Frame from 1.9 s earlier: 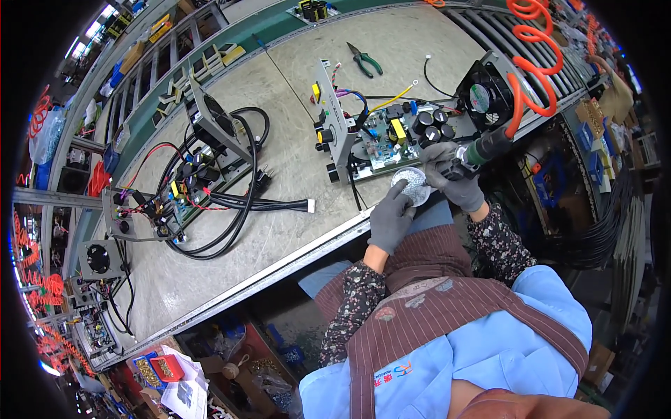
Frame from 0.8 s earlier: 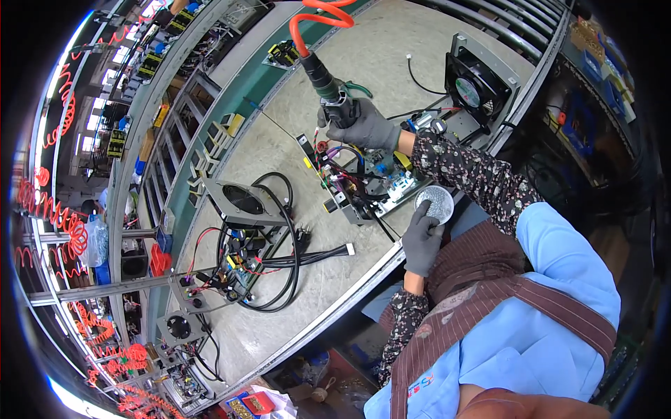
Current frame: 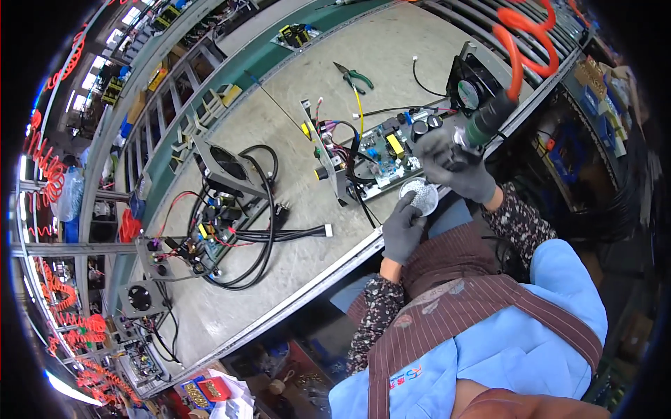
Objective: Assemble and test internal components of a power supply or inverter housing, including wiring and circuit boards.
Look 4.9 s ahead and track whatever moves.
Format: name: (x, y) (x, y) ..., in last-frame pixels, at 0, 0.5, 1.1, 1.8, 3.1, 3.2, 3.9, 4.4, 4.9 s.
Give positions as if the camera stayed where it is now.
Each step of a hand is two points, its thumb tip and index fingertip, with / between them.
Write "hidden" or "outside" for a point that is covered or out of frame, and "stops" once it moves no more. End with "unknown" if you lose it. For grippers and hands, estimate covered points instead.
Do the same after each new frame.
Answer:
pneumatic screwdriver: (479, 131) (468, 137) (460, 139) (480, 156) (397, 107) (413, 111) (477, 137) (477, 148) (491, 141)
right hand: (424, 162)/(422, 148) (427, 168)/(427, 155) (426, 175)/(424, 161) (433, 190)/(429, 172) (368, 164)/(364, 146) (377, 163)/(374, 145) (429, 170)/(427, 157) (432, 184)/(432, 169) (438, 173)/(438, 153)

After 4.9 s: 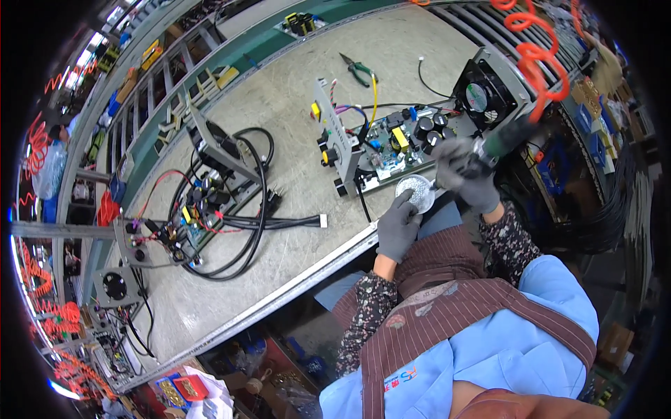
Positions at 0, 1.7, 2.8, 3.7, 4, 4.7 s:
pneumatic screwdriver: (498, 144) (598, 120) (532, 134) (536, 128) stops
small round dish of screws: (415, 194) (405, 201) (389, 51) (384, 57) stops
black sleeved power lead: (396, 104) (396, 104) (396, 104) (396, 104) (406, 104) (430, 106)
left hand: (421, 218)/(416, 213) (412, 223)/(409, 219) (403, 61)/(397, 59) (394, 232)/(392, 224) (322, 256)/(317, 251) (322, 253)/(318, 248)
right hand: (444, 169)/(447, 150) (546, 115)/(548, 102) (515, 144)/(522, 140) (454, 137)/(448, 137) (375, 106)/(372, 102) (393, 81)/(388, 78)

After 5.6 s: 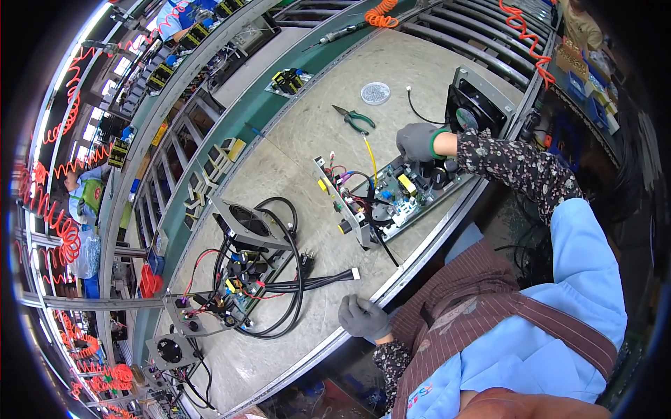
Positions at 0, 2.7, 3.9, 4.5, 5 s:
thin black fan lead with white plug: (415, 111) (415, 111) hidden (444, 119) hidden
left hand: (358, 301)/(355, 297) (361, 297)/(358, 293) (356, 307)/(351, 306) (358, 311)/(352, 311) (359, 306)/(353, 306)
right hand: (411, 163)/(409, 152) (383, 68)/(386, 66) (421, 153)/(424, 150) (423, 156)/(427, 156) (418, 154)/(420, 152)

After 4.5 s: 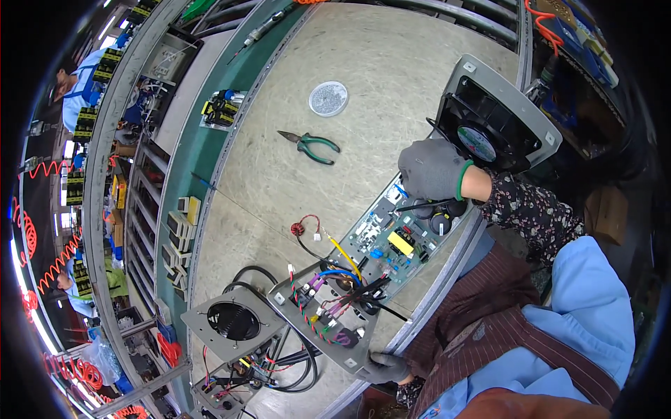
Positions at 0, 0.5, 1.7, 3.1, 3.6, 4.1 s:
thin black fan lead with white plug: (433, 125) hidden hidden (414, 145) (414, 145) hidden
black front-panel cable: (390, 311) (390, 311) (390, 311) (380, 343) (385, 344) (392, 362)
left hand: (372, 356)/(367, 353) (372, 351)/(366, 348) (363, 340)/(356, 340) (375, 353)/(375, 334) (382, 340)/(382, 326) (372, 349)/(371, 339)
right hand: (412, 179)/(416, 175) (405, 179)/(406, 172) (389, 162)/(384, 152) (373, 279)/(364, 273) (376, 277)/(367, 264) (404, 321)/(399, 321)

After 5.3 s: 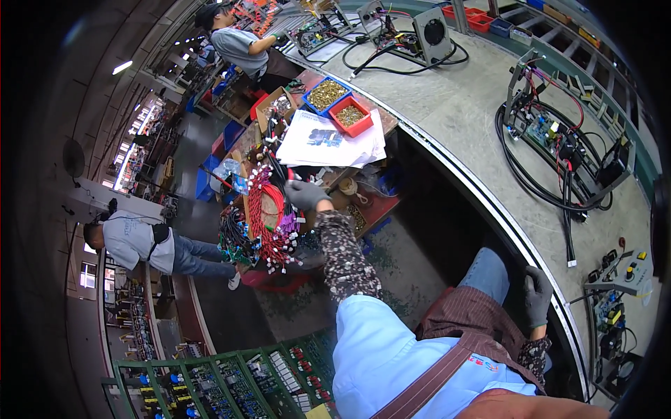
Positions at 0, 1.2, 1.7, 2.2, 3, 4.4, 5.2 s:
black sleeved harness with white connectors: (280, 171) (258, 201) (246, 221) (227, 180) (557, 302) (539, 379) (540, 368)
twisted red and black wire: hidden hidden hidden (206, 165) (591, 303) (580, 363) (581, 362)
left hand: (291, 181)/(292, 179) (253, 202)/(251, 213) (205, 188)/(210, 199) (181, 171)/(183, 182) (552, 305)/(554, 302) (540, 390)/(543, 387) (540, 381)/(542, 381)
right hand: (531, 278)/(530, 269) (529, 282)/(528, 273) (529, 280)/(529, 273) (528, 289)/(527, 281) (556, 320)/(568, 299) (613, 322)/(614, 320) (610, 321)/(612, 321)

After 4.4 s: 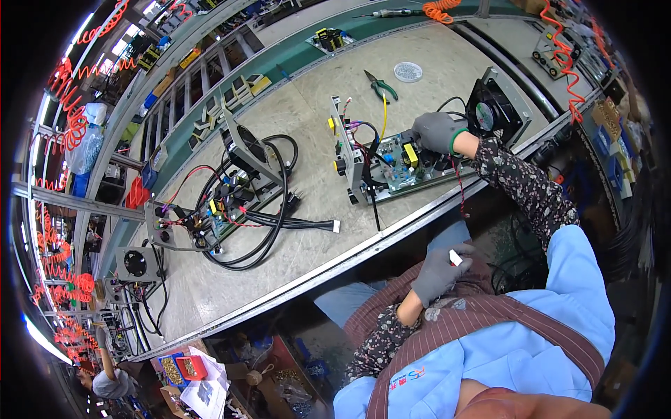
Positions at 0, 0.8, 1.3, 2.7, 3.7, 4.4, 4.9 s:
black sleeved harness with white connectors: (457, 262) (446, 259) (434, 248) (524, 139) (518, 138) (519, 160) (508, 169)
twisted red and black wire: (460, 186) (459, 184) (462, 184) (439, 180) (411, 180) (412, 184) (417, 185)
left hand: (470, 262)/(471, 251) (460, 259)/(464, 251) (451, 249)/(453, 238) (440, 201)/(434, 187) (411, 198)/(413, 187) (413, 199)/(414, 189) (413, 205)/(415, 196)
right hand: (423, 140)/(423, 136) (422, 143)/(423, 139) (418, 147)/(416, 144) (458, 161)/(455, 160) (465, 168)/(465, 168) (466, 170)/(464, 167) (465, 179)/(460, 173)

